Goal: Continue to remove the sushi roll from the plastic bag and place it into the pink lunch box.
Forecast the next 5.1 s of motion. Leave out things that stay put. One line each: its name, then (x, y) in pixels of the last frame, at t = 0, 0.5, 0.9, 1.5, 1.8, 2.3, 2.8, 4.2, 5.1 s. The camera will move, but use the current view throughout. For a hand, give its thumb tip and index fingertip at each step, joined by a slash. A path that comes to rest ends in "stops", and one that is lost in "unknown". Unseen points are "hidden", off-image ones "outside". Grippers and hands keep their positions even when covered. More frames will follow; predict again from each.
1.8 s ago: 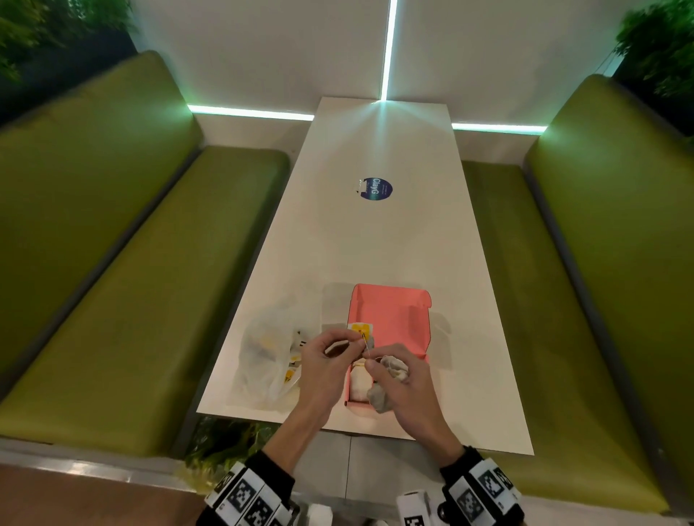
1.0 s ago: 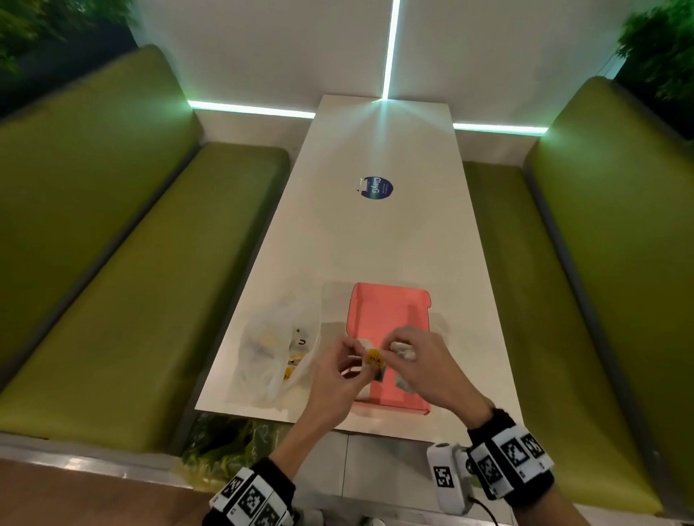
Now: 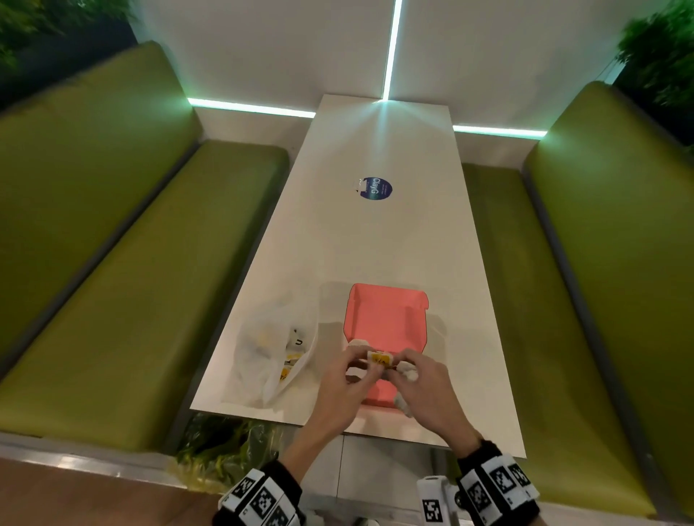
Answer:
small white sachet with yellow tag: hidden hidden hidden (394, 373) (393, 367) (378, 362) (375, 367) (384, 357) (387, 362)
bunch of white sachets with yellow tags: (407, 374) (396, 371) (393, 368) (405, 371) (405, 380) (408, 363) (406, 374) (411, 368) (432, 355)
left hand: (379, 362)/(379, 356) (353, 387)/(351, 364) (354, 395)/(353, 368) (398, 388)/(401, 362) (380, 366)/(386, 366) (367, 354)/(378, 359) (369, 362)/(369, 361) (371, 369)/(385, 369) (378, 370)/(394, 354)
right hand: (382, 368)/(387, 372) (386, 370)/(388, 366) (379, 366)/(383, 370) (401, 344)/(394, 360) (407, 346)/(395, 362) (387, 350)/(385, 357) (385, 372)/(384, 375) (392, 366)/(392, 370) (408, 349)/(402, 331)

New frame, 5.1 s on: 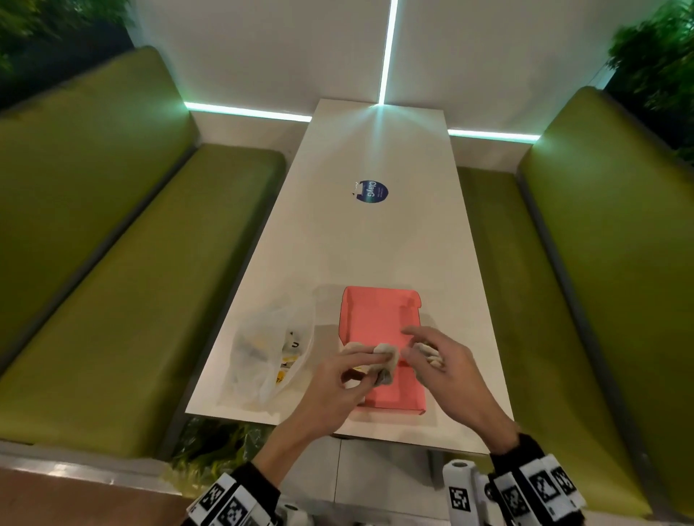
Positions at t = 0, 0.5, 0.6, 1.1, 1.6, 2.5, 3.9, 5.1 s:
small white sachet with yellow tag: (384, 363) (390, 382) (389, 382) (373, 371) (373, 360) stops
bunch of white sachets with yellow tags: (428, 356) (418, 372) (410, 376) (387, 361) (395, 374) (406, 378) (412, 364) (408, 358)
left hand: (374, 371)/(391, 355) (378, 392)/(377, 389) (376, 393)/(374, 390) (364, 395)/(363, 394) (351, 391)/(343, 365) (386, 382)/(386, 361) (372, 351)/(376, 352) (372, 364)/(361, 354)
right hand: (404, 350)/(398, 332) (397, 370)/(399, 374) (391, 374)/(397, 378) (380, 356)/(378, 357) (385, 376)/(393, 379) (412, 343)/(393, 366) (387, 361)/(388, 368) (386, 352)/(388, 358)

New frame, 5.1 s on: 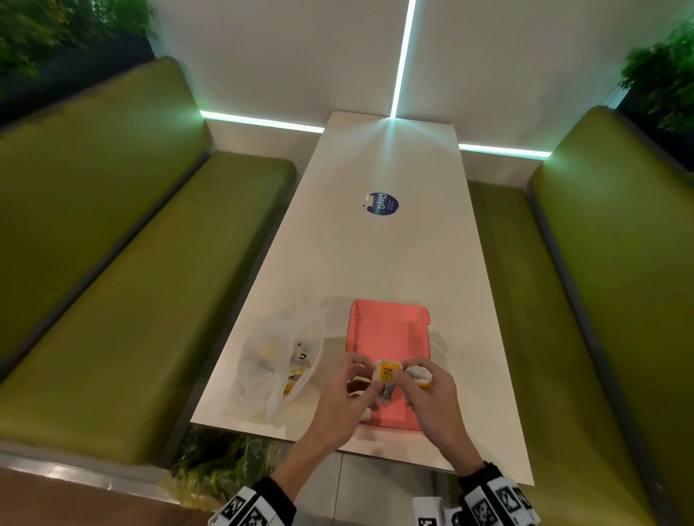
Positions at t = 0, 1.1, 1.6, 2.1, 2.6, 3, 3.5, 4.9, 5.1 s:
small white sachet with yellow tag: (388, 379) (391, 384) (384, 397) (382, 388) (383, 394) stops
small white sachet with yellow tag: hidden hidden hidden hidden (412, 386) (408, 373) (389, 363) (371, 362) (367, 365)
bunch of white sachets with yellow tags: (419, 376) (415, 391) (398, 397) (398, 390) (412, 392) (413, 382) (428, 381) (405, 376) (409, 379)
left hand: (381, 381)/(371, 370) (380, 373)/(379, 372) (350, 402)/(349, 377) (360, 396)/(356, 380) (358, 387)/(354, 369) (411, 370)/(412, 368) (380, 347)/(383, 353) (366, 361)/(371, 362) (359, 363)/(365, 362)
right hand: (396, 369)/(398, 376) (395, 391)/(396, 394) (391, 400)/(394, 401) (381, 395)/(389, 408) (389, 396)/(400, 396) (391, 392)/(386, 368) (404, 375)/(403, 377) (380, 369)/(379, 366) (383, 370)/(382, 374)

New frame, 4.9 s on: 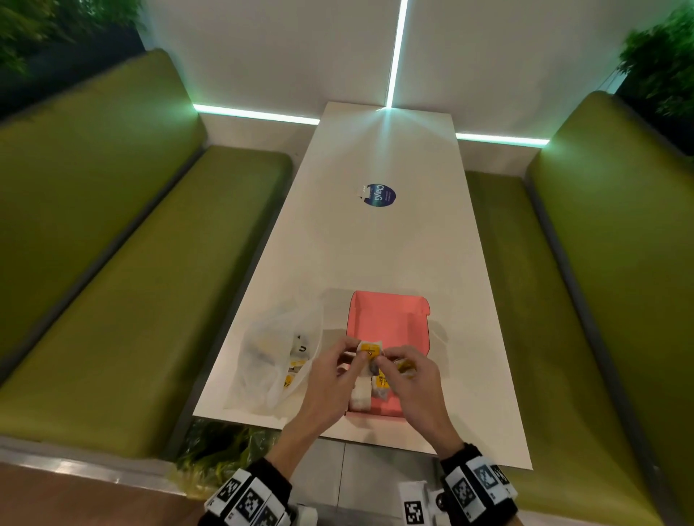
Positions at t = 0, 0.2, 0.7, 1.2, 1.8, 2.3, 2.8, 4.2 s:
small white sachet with yellow tag: (370, 352) (365, 355) (360, 353) (364, 353) (363, 348) (372, 368) (379, 368) (388, 378)
bunch of white sachets with yellow tags: (403, 365) (408, 368) (400, 378) (397, 386) (393, 392) (402, 361) (408, 360) (415, 381)
left hand: (365, 352)/(370, 353) (358, 353)/(364, 353) (348, 354)/(359, 359) (361, 362)/(362, 358) (360, 357)/(360, 352) (377, 376)/(366, 363) (383, 361)/(383, 366) (389, 367)/(391, 368)
right hand: (379, 359)/(378, 357) (382, 360)/(381, 363) (377, 374)/(372, 377) (375, 376)/(370, 379) (370, 391)/(359, 366) (377, 360)/(376, 367) (384, 358)/(384, 364) (393, 382)/(389, 387)

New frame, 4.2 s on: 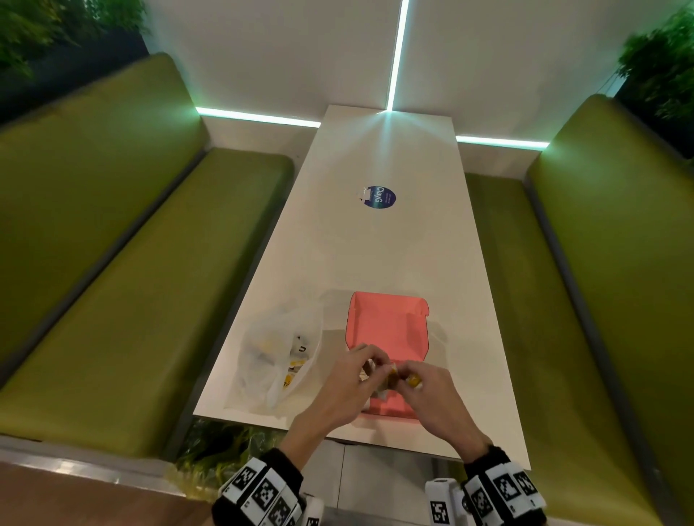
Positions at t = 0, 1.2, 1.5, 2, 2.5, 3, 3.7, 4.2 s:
small white sachet with yellow tag: hidden hidden hidden (403, 366) (390, 368) (377, 384) (364, 363) (361, 356)
bunch of white sachets with yellow tags: (413, 381) (396, 382) (407, 379) (412, 375) (414, 379) (423, 359) (403, 370) (402, 376)
left hand: (388, 367)/(390, 367) (349, 388)/(351, 371) (351, 379)/(348, 365) (405, 375)/(406, 365) (392, 367)/(383, 360) (371, 396)/(383, 396) (357, 367)/(361, 367) (345, 357)/(353, 357)
right hand: (392, 381)/(387, 386) (381, 380)/(384, 392) (386, 370)/(393, 384) (416, 340)/(395, 361) (417, 348)/(399, 367) (405, 353)/(404, 365) (379, 367)/(380, 370) (378, 375)/(375, 374)

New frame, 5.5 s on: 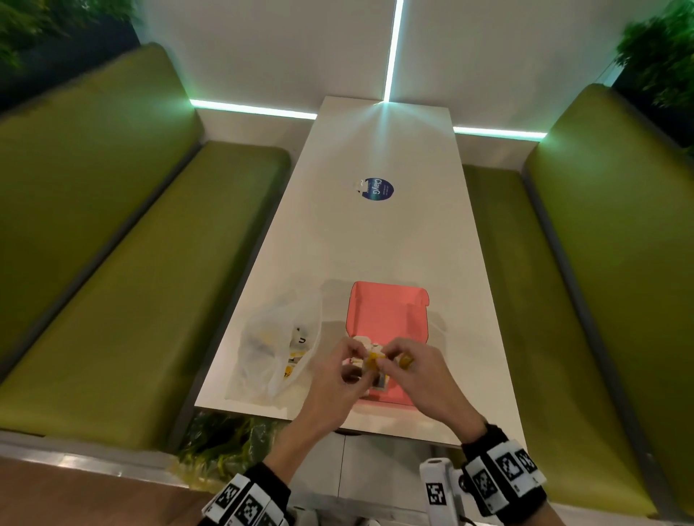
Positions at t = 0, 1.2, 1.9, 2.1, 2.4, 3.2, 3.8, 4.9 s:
small white sachet with yellow tag: (374, 363) (405, 364) (397, 359) (397, 361) (398, 357) (399, 357) (400, 357) hidden
small white sachet with yellow tag: hidden hidden hidden hidden hidden (412, 359) (386, 361) (387, 360)
bunch of white sachets with yellow tags: (404, 360) (428, 371) hidden hidden hidden (411, 370) (422, 367) (426, 369)
left hand: (377, 367)/(367, 358) (360, 367)/(350, 346) (354, 386)/(352, 357) (355, 387)/(352, 357) (355, 388)/(351, 356) (415, 379)/(407, 362) (378, 351)/(381, 354) (380, 347)/(383, 336)
right hand: (376, 360)/(378, 365) (411, 367)/(406, 371) (399, 363)/(406, 367) (411, 364)/(410, 364) (406, 358)/(410, 360) (424, 334)/(399, 344) (416, 352)/(410, 360) (402, 360)/(397, 370)

